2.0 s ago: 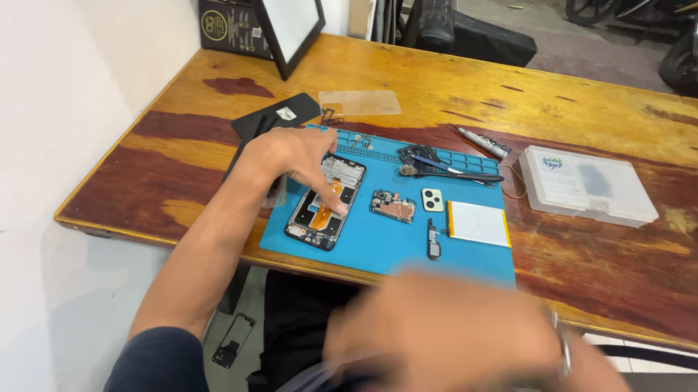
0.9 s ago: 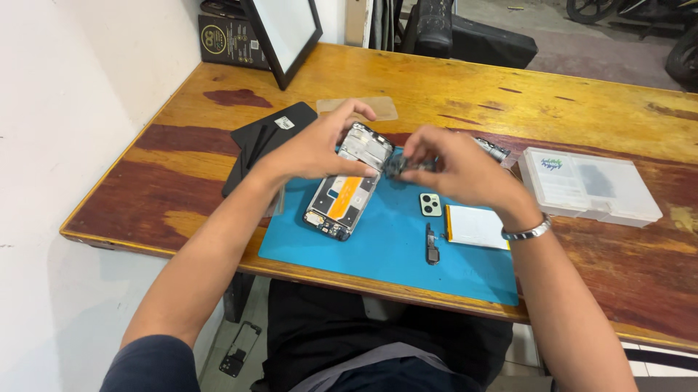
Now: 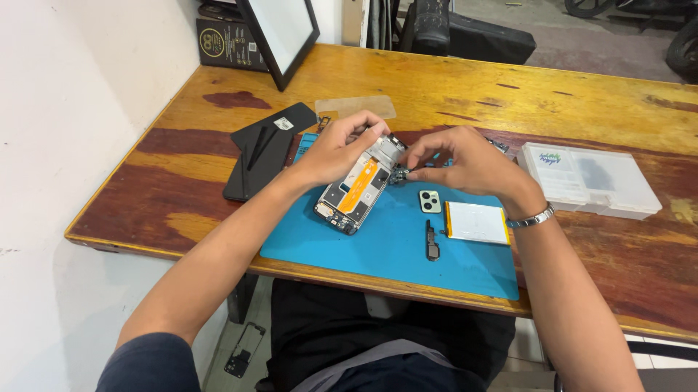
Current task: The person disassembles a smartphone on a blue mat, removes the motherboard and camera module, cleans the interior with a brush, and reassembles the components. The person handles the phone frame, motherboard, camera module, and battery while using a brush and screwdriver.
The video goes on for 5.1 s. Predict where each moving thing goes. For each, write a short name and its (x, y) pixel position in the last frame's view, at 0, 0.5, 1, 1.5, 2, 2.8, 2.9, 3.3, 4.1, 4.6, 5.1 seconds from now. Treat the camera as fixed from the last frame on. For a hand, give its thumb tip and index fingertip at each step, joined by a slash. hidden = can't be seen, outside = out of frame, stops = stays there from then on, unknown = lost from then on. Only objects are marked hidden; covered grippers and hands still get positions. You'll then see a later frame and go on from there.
phone frame with orange flex cable: (360, 183) (358, 181) (357, 180) (357, 181) (359, 178) (363, 177) (358, 173) (354, 167) (357, 166) (359, 167) (363, 166)
phone motherboard: (408, 171) (408, 172) (437, 177) (436, 190) stops
black cleaning brush: (432, 174) (432, 174) (432, 174) (432, 174) (448, 162) (415, 140) (402, 151) (390, 147) (399, 132) (393, 133) (405, 128)
left hand: (380, 130)/(387, 134) (377, 123)/(383, 133) (379, 126)/(377, 135) (379, 129)/(376, 137) (377, 124)/(380, 117) (353, 100)/(391, 130) (347, 102)/(383, 123) (349, 99)/(386, 126) (347, 98)/(389, 127) (347, 98)/(391, 125) (352, 98)/(401, 116)
right hand: (412, 182)/(410, 172) (417, 183)/(417, 175) (442, 179)/(441, 173) (443, 168)/(437, 161) (465, 169)/(461, 162) (413, 151)/(422, 161) (406, 156)/(414, 166) (397, 152)/(406, 161) (409, 139)/(417, 144) (399, 140)/(418, 148) (409, 134)/(433, 141)

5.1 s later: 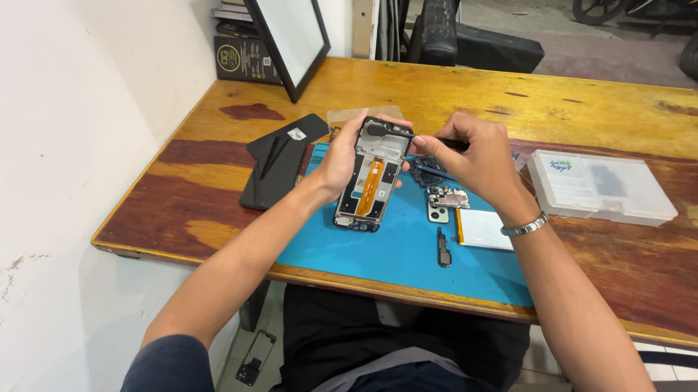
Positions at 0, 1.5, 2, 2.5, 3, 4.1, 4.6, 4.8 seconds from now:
phone frame with orange flex cable: (373, 174) (360, 184) (366, 194) (363, 195) stops
black cleaning brush: (418, 137) (415, 137) (406, 151) (441, 162) (433, 164) (411, 172) (410, 174) (415, 177)
left hand: (363, 109)/(411, 126) (342, 103)/(399, 145) (347, 113)/(402, 154) (347, 113)/(398, 154) (353, 114)/(402, 164) stops
right hand: (419, 142)/(443, 149) (412, 139)/(439, 154) (403, 152)/(427, 170) (437, 164)/(463, 179) (429, 169)/(461, 181) (407, 176)/(446, 188) (405, 181)/(443, 197) (413, 184)/(452, 196)

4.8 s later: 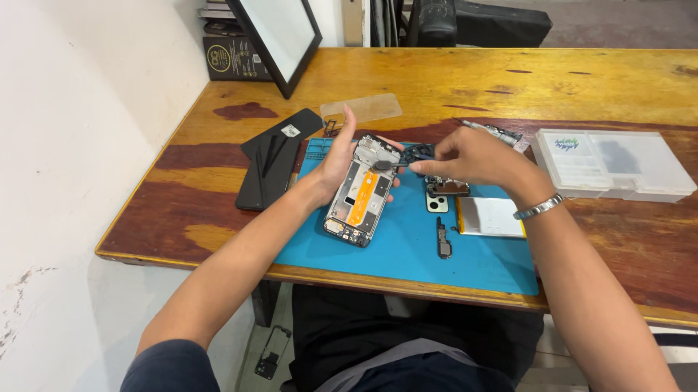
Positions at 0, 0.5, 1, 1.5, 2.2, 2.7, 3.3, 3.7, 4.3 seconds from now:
phone frame with orange flex cable: (362, 191) (363, 190) (364, 192) (361, 193) (359, 194) (359, 193) (362, 191) (363, 184) (367, 164)
black cleaning brush: (417, 166) (421, 144) (417, 148) (414, 150) (408, 168) (424, 156) (424, 152) (469, 101) (451, 113)
left hand: (345, 106)/(404, 151) (347, 106)/(403, 150) (351, 107)/(406, 156) (349, 107)/(403, 156) (346, 108)/(400, 156) (348, 107)/(398, 156) (347, 105)/(404, 151) (359, 109)/(406, 141) (387, 131)/(373, 120)
right hand: (415, 173)/(456, 183) (413, 151)/(447, 156) (411, 156)/(448, 173) (409, 156)/(449, 176) (403, 171)/(441, 186) (421, 164)/(461, 174) (422, 138)/(458, 159) (462, 99)/(492, 121) (447, 110)/(478, 134)

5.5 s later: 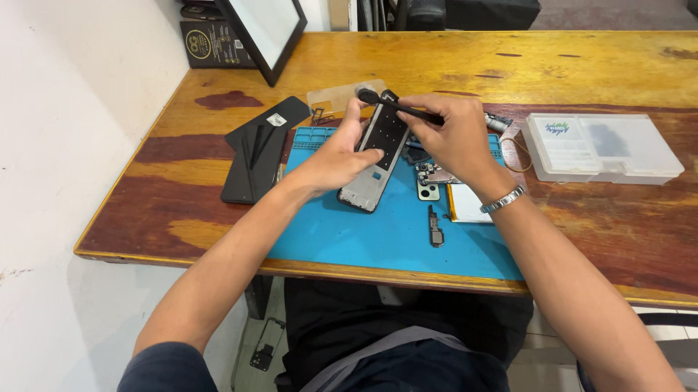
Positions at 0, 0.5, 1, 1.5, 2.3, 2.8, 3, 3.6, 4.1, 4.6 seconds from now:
phone frame with orange flex cable: (375, 152) (375, 154) (372, 156) (342, 121) (313, 99) (275, 78) (254, 79) (263, 80) (263, 81) (267, 84)
black cleaning brush: (408, 110) (405, 111) (393, 116) (422, 140) (423, 178) (362, 167) (347, 144) (349, 138) (367, 159) (348, 136)
left hand: (380, 152)/(371, 95) (382, 154)/(370, 91) (380, 148)/(383, 100) (346, 92)/(336, 80) (287, 58)/(292, 52) (227, 30)/(234, 32) (192, 24)/(213, 29) (210, 22)/(232, 28) (210, 26)/(236, 37) (217, 26)/(240, 37)
right hand: (404, 116)/(401, 100) (404, 117)/(402, 102) (405, 122)/(404, 110) (421, 161)/(425, 160) (445, 196)/(451, 187) (379, 172)/(377, 166) (352, 153)/(355, 148) (334, 153)/(355, 137) (371, 190)/(388, 167) (335, 147)/(355, 138)

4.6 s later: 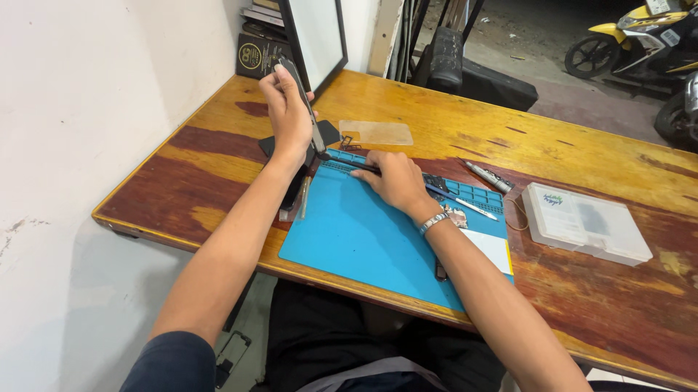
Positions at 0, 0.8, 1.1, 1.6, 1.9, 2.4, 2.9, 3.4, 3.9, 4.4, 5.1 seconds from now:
phone frame with orange flex cable: (305, 105) (306, 103) (306, 104) (315, 110) (371, 164) (357, 210) (363, 211) (365, 211) (369, 212) (386, 183) (379, 174)
black cleaning brush: (362, 167) (376, 167) (367, 166) (396, 143) (430, 153) (381, 215) (377, 230) (382, 231) (404, 224) (415, 212) (398, 215)
left hand: (280, 46)/(292, 59) (279, 45)/(294, 57) (280, 46)/(292, 58) (281, 60)/(304, 66) (364, 102)/(409, 118) (385, 147)/(410, 198) (386, 146)/(409, 203) (389, 146)/(412, 203) (392, 148)/(421, 198) (386, 129)/(430, 145) (375, 121)/(414, 131)
right hand: (349, 174)/(368, 170) (357, 179)/(385, 172) (342, 171)/(378, 175) (393, 131)/(405, 156) (434, 151)/(450, 168) (386, 215)/(415, 215) (380, 233)/(412, 223) (387, 233)/(418, 221) (406, 228)/(442, 216) (416, 218)/(459, 209) (397, 217)/(444, 215)

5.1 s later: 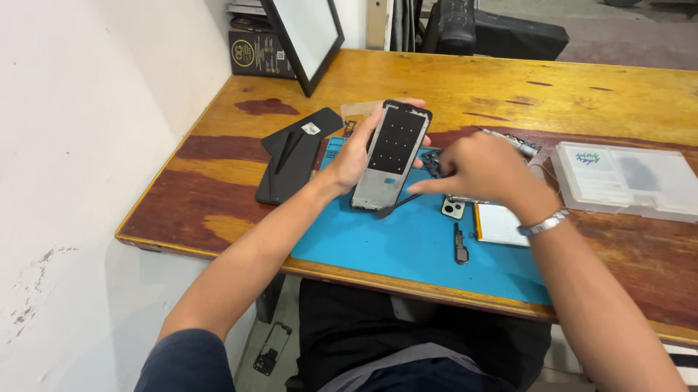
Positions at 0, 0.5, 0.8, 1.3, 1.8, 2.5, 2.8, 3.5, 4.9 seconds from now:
phone frame with orange flex cable: (390, 156) (373, 161) (375, 156) (381, 155) (390, 153) (384, 153) (380, 153) (411, 149) (397, 178)
black cleaning brush: (417, 195) (402, 196) (393, 200) (401, 177) (414, 162) (446, 112) (437, 118) (485, 161) hidden
left hand: (377, 100)/(423, 103) (342, 91)/(386, 106) (339, 92)/(385, 101) (351, 91)/(394, 102) (366, 90)/(413, 103) (359, 89)/(406, 96) (353, 90)/(402, 97) (412, 139)/(401, 114) (411, 158)/(412, 146)
right hand: (415, 197)/(466, 189) (402, 199)/(451, 189) (395, 203)/(436, 188) (400, 183)/(438, 164) (408, 164)/(451, 153) (446, 109)/(482, 124) (440, 114)/(474, 129) (479, 161)/(506, 167) (471, 207)/(464, 183)

